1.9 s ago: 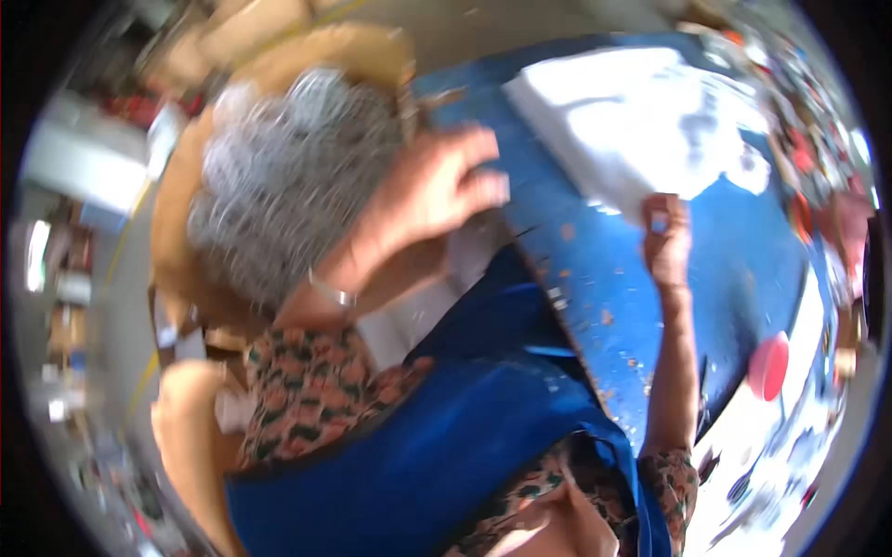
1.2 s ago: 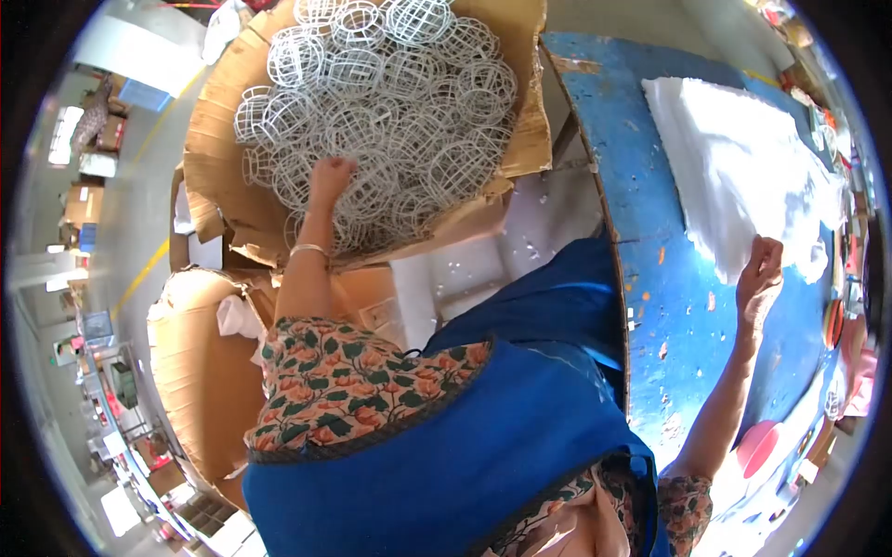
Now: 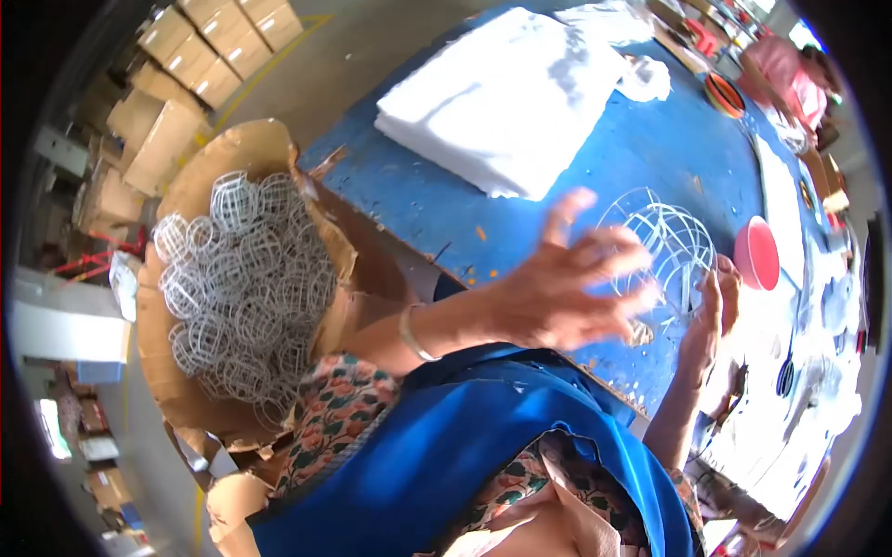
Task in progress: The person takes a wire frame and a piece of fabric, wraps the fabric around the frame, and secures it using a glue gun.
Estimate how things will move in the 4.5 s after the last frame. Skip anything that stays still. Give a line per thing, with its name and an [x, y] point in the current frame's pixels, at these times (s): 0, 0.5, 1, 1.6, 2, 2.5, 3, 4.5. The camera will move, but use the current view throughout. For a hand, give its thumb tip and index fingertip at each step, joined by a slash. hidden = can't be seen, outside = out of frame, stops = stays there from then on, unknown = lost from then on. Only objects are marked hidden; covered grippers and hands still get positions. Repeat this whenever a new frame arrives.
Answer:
white fabric sheet: [499, 100] [508, 91] [524, 93] [532, 223] [529, 212] [520, 263] [521, 264] [667, 247]
left hand: [629, 335]/[652, 299] [513, 155]/[516, 141] [563, 48]/[564, 43] [547, 355]/[553, 344] [442, 190]/[418, 174] [471, 301]/[470, 280] [467, 177]/[472, 173] unknown
right hand: [711, 276]/[707, 288] [684, 266]/[699, 265] [689, 283]/[715, 275] [614, 209]/[591, 212] [578, 217]/[564, 211] [642, 261]/[606, 253] [593, 309]/[587, 291] [808, 383]/[812, 342]

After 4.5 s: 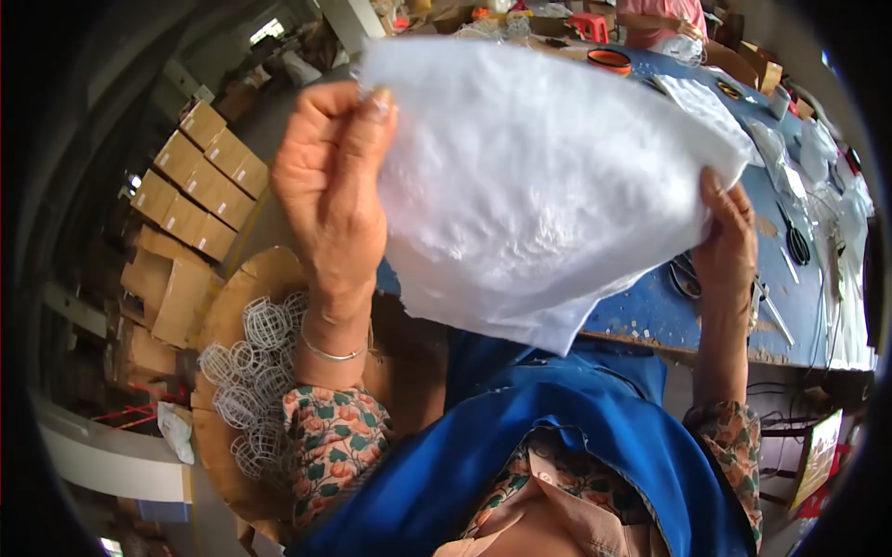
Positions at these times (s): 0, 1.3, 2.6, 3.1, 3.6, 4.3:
white wire cage frame: [583, 204] [583, 204] [607, 171] [570, 227] [540, 226] [527, 226]
white fabric sheet: [537, 188] [592, 325] [619, 258] [576, 306] [562, 308] [550, 308]
left hand: [376, 98]/[380, 99] [596, 275]/[597, 263] [576, 181]/[564, 165] [570, 275]/[552, 243] [552, 277]/[538, 244] [539, 253]/[535, 239]
right hand: [712, 180]/[693, 155] [642, 263]/[639, 228] [634, 215]/[633, 201] [604, 270]/[595, 255] [597, 268]/[583, 247] [587, 237]/[591, 235]

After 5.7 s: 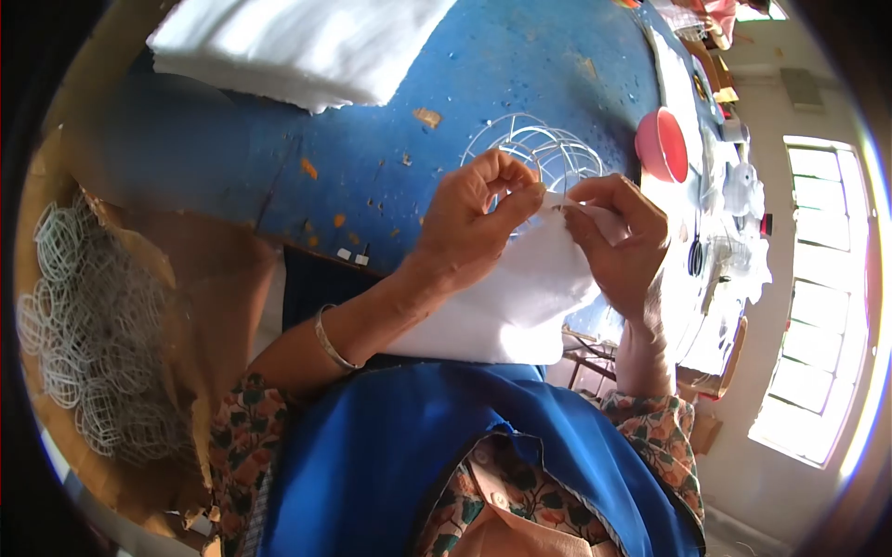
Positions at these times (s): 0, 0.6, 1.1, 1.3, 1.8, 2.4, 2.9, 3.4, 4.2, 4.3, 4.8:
white wire cage frame: [534, 174] [550, 185] [560, 183] [563, 181] [595, 201] [578, 203] [574, 199] [563, 199] [558, 188] [564, 193] [552, 191]
white fabric sheet: [509, 295] [510, 289] [525, 287] [533, 289] [554, 300] [537, 306] [526, 300] [521, 306] [550, 295] [558, 296] [549, 297]
left hand: [542, 194]/[534, 191] [537, 208]/[527, 209] [549, 200]/[531, 172] [541, 205]/[530, 184] [545, 204]/[537, 205] [534, 225]/[529, 224] [538, 229]/[529, 220] [528, 237]/[519, 232] [519, 231]/[511, 229] [521, 237]/[511, 229] [527, 238]/[520, 236]
right hand: [567, 214]/[576, 198] [571, 238]/[581, 229] [580, 224]/[591, 218] [582, 219]/[595, 217] [581, 239]/[598, 237] [565, 250]/[583, 246] [564, 243]/[580, 241] [554, 256]/[569, 247] [573, 283]/[614, 244] [634, 265]/[659, 248] [648, 290]/[655, 297]

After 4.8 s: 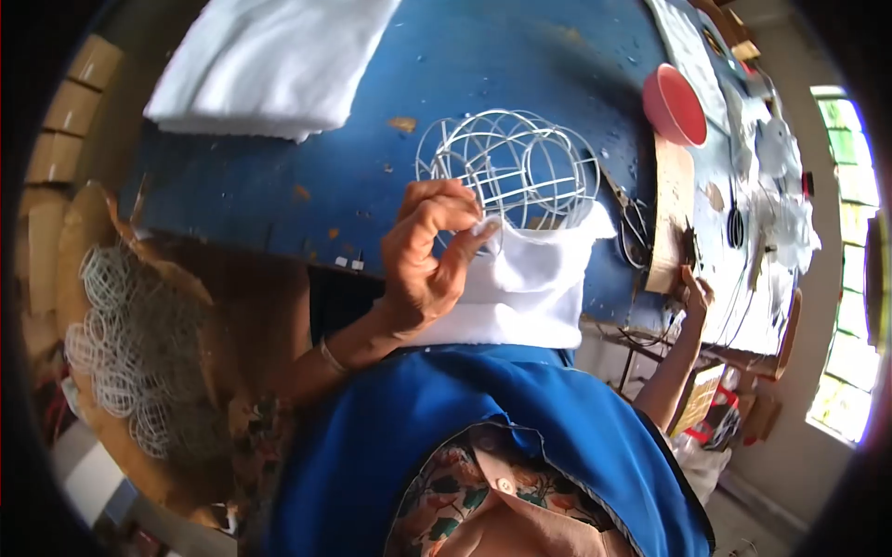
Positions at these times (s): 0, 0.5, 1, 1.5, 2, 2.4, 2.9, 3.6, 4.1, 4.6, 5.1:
white wire cage frame: [507, 174] [499, 178] [489, 181] [485, 182] [485, 181] [484, 181] [487, 174] [497, 170] [490, 163] stops
white fabric sheet: [519, 285] [506, 296] [491, 300] [482, 301] [481, 303] [479, 302] [481, 295] [483, 288] [476, 282] stops
black hot glue gun: [691, 251] [726, 252] [660, 255] [607, 248] [602, 249] [608, 250] [702, 234] [690, 249] stops
left hand: [492, 227]/[476, 225] [496, 230]/[476, 227] [498, 235]/[473, 231] [496, 241]/[475, 233] [497, 242]/[477, 235] [498, 243]/[475, 234] [487, 233]/[469, 224] [479, 226]/[468, 213] [480, 218]/[469, 205] [480, 215]/[459, 182] [471, 202]/[455, 177]
right hand: [683, 268]/[693, 275] [711, 273]/[710, 268] [675, 322]/[636, 294] [599, 296]/[586, 270] [589, 296]/[592, 294] [594, 301]/[584, 265] [711, 269]/[672, 247] [622, 207]/[628, 164] [516, 236]/[538, 187] [514, 222]/[544, 190] [516, 209]/[544, 191]

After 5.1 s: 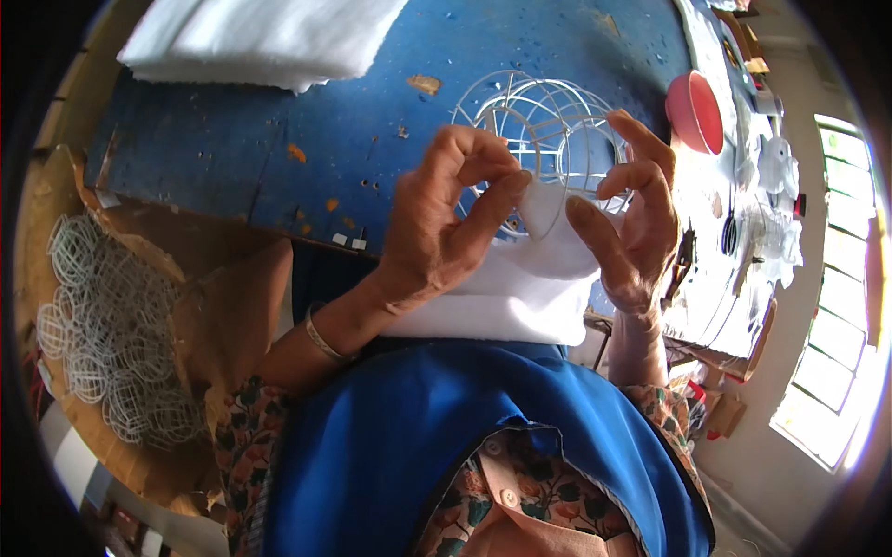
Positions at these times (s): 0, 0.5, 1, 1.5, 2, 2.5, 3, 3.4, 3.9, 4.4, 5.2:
white wire cage frame: [546, 143] [540, 145] [550, 150] [578, 159] [587, 170] [563, 163] [568, 158] [590, 177] [602, 177] [605, 175] [591, 155]
white fabric sheet: [519, 281] [533, 284] [535, 286] [563, 300] [555, 306] [538, 299] [535, 289] [561, 289] [568, 286] [570, 290] [557, 284]
left hand: [519, 189]/[506, 158] [519, 206]/[524, 192] [524, 193]/[524, 177] [542, 186]/[522, 195] [537, 198]/[538, 198] [537, 201]/[530, 203] [536, 181]/[521, 190] [517, 155]/[503, 186] [518, 141]/[512, 160] [516, 141]/[509, 146] [472, 117]/[473, 125]
right hand: [570, 205]/[601, 190] [568, 205]/[600, 192] [565, 198]/[599, 189] [571, 212]/[612, 192] [577, 218]/[610, 206] [573, 205]/[593, 200] [573, 197]/[602, 183] [602, 249]/[632, 231] [618, 238]/[646, 233] [640, 234]/[650, 235] [611, 248]/[618, 245]

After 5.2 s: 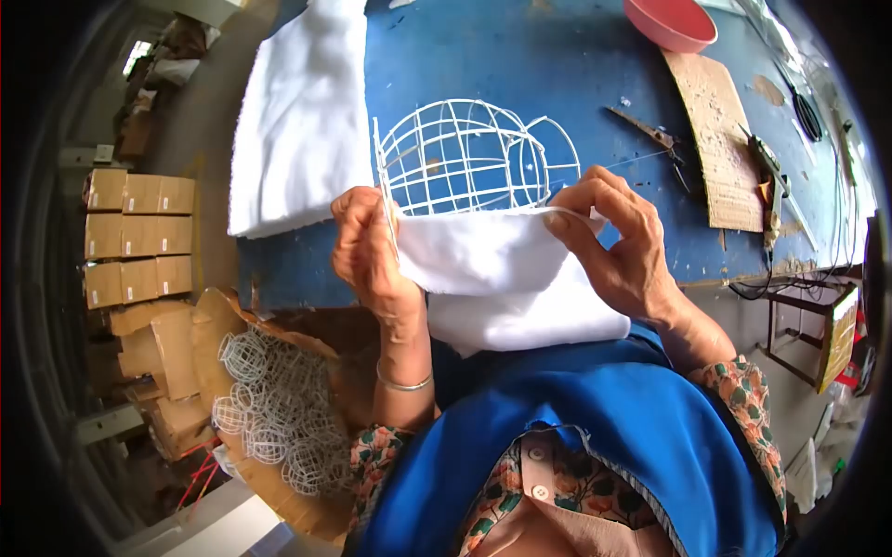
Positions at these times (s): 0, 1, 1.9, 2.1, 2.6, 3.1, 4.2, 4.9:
white wire cage frame: [470, 170] [483, 200] [483, 202] [483, 200] [489, 202] [502, 208] [561, 215] [560, 221]
white fabric sheet: [505, 276] [516, 295] [515, 290] [512, 290] [519, 289] [543, 303] [567, 323] [590, 317]
left hand: [374, 210]/[390, 207] [382, 235]/[403, 211] [406, 232]/[425, 237] [400, 241]/[410, 221] [408, 246]/[419, 233] [437, 253]/[448, 252] [494, 264]/[507, 268] [491, 269]/[494, 257]
right hand: [554, 222]/[561, 215] [567, 236]/[572, 232] [565, 226]/[568, 219] [563, 227]/[566, 223] [567, 225]/[572, 225] [582, 229]/[592, 218] [575, 320]/[584, 289] [769, 186]/[788, 192]

